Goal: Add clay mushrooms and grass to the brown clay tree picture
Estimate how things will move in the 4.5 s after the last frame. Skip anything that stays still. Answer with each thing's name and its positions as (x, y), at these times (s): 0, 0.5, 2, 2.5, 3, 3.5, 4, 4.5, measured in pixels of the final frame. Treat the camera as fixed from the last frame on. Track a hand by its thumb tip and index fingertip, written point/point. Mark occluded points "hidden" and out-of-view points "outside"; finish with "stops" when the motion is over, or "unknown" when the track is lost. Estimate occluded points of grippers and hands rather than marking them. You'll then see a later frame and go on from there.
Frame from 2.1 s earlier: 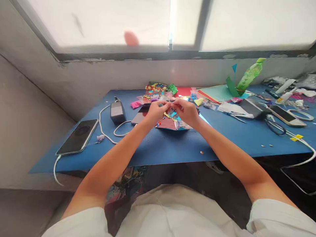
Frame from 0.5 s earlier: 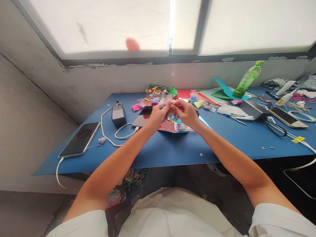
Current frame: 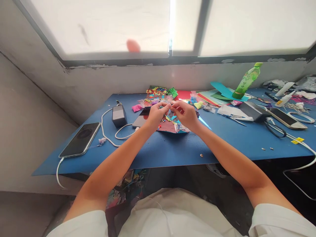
dark green clay lump: (161, 108) hidden hidden (161, 115) (160, 113) (161, 108) (160, 115) (167, 113)
left hand: (173, 104)/(169, 110) (175, 105)/(167, 115) (174, 108)/(170, 112) (171, 106)/(168, 110) (167, 103)/(162, 105) (177, 107)/(170, 112) (166, 102)/(164, 106) (175, 105)/(171, 111)
right hand: (170, 107)/(172, 110) (171, 109)/(170, 111) (170, 106)/(171, 109) (170, 106)/(172, 108) (173, 107)/(172, 109) (172, 109)/(170, 111) (170, 109)/(169, 111) (165, 115)/(176, 115)

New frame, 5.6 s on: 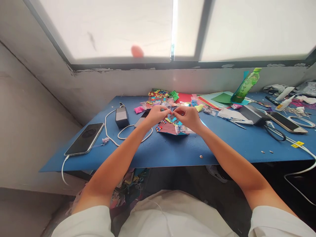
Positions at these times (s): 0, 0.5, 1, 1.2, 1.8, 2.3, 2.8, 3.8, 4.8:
dark green clay lump: (162, 110) (161, 117) (159, 116) hidden hidden hidden hidden hidden (163, 116)
left hand: (170, 112)/(171, 116) (170, 107)/(172, 113) (165, 109)/(167, 111) (166, 113)/(167, 116) (168, 117)/(167, 122) (170, 116)/(170, 119) (173, 112)/(171, 117) (173, 111)/(168, 114) (170, 110)/(168, 114)
right hand: (173, 112)/(173, 116) (174, 112)/(173, 115) (175, 108)/(173, 110) (179, 113)/(178, 115) (177, 119)/(178, 118) (174, 112)/(172, 114) (173, 112)/(172, 114) stops

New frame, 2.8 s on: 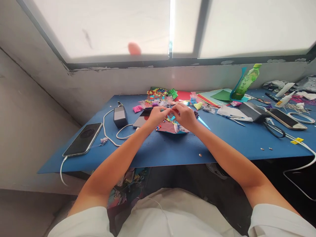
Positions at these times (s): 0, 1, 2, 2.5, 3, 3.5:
left hand: (172, 111)/(170, 116) (171, 110)/(167, 113) (169, 109)/(166, 112) (170, 103)/(165, 110) (172, 103)/(168, 110) (170, 106)/(169, 111)
right hand: (172, 110)/(170, 113) (172, 109)/(170, 111) (171, 109)/(172, 111) (165, 118)/(168, 119) (165, 110)/(172, 113) (168, 108)/(171, 110)

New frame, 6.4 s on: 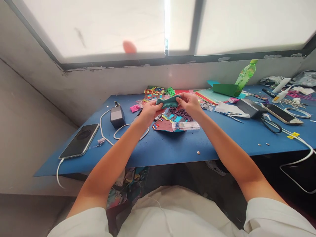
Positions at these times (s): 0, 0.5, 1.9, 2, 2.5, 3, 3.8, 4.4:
dark green clay lump: (168, 102) (168, 106) (164, 104) (164, 103) (166, 104) (168, 106) (156, 117) (160, 120)
left hand: (167, 103)/(164, 103) (165, 106)/(166, 104) (174, 106)/(170, 105) (173, 105)/(169, 105) (168, 107)/(171, 105) (170, 109)/(172, 108) (161, 111)/(162, 112) (167, 110)/(166, 117)
right hand: (172, 97)/(175, 99) (171, 105)/(175, 107) (169, 102)/(167, 105) (170, 102)/(169, 105) (169, 104)/(171, 106) (171, 106)/(174, 109) (167, 104)/(170, 109) (167, 111)/(172, 115)

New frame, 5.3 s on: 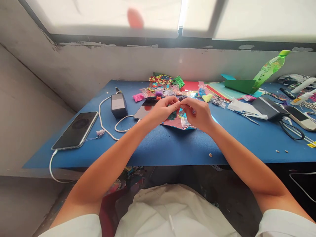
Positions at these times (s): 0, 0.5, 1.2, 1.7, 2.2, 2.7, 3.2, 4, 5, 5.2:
dark green clay lump: (172, 115) (168, 108) (168, 108) (169, 109) (169, 105) (169, 110) (167, 112) (173, 115) (171, 111) (173, 114)
left hand: (182, 103)/(180, 110) (171, 98)/(170, 100) (172, 96)/(172, 101) (172, 97)/(172, 104) (180, 100)/(179, 106) (174, 99)/(173, 103) (175, 96)/(170, 106) (183, 98)/(180, 109) (181, 102)/(178, 108) (189, 104)/(181, 111)
right hand: (181, 105)/(181, 111) (172, 112)/(170, 108) (173, 112)/(178, 102) (171, 117)/(172, 119) (179, 102)/(180, 104) (183, 101)/(183, 109) (180, 102)/(181, 103) (186, 99)/(186, 108) (177, 105)/(180, 108) (180, 103)/(179, 104)

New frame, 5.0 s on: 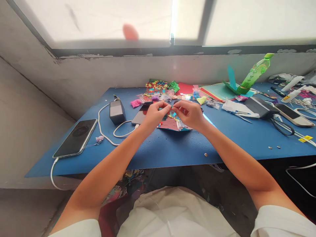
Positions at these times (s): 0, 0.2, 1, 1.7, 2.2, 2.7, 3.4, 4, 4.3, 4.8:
left hand: (173, 106)/(171, 112) (180, 108)/(173, 115) (173, 108)/(170, 114) (174, 106)/(170, 114) (174, 105)/(171, 110) (169, 105)/(167, 112) (177, 107)/(172, 114) (171, 105)/(167, 109) (170, 107)/(167, 110) (175, 105)/(171, 110)
right hand: (170, 109)/(173, 112) (172, 107)/(172, 108) (172, 109)/(173, 114) (170, 108)/(171, 110) (171, 107)/(171, 108) (173, 104)/(175, 107) (174, 106)/(174, 110) (169, 111)/(166, 113) (168, 117)/(162, 117) (171, 106)/(171, 107)

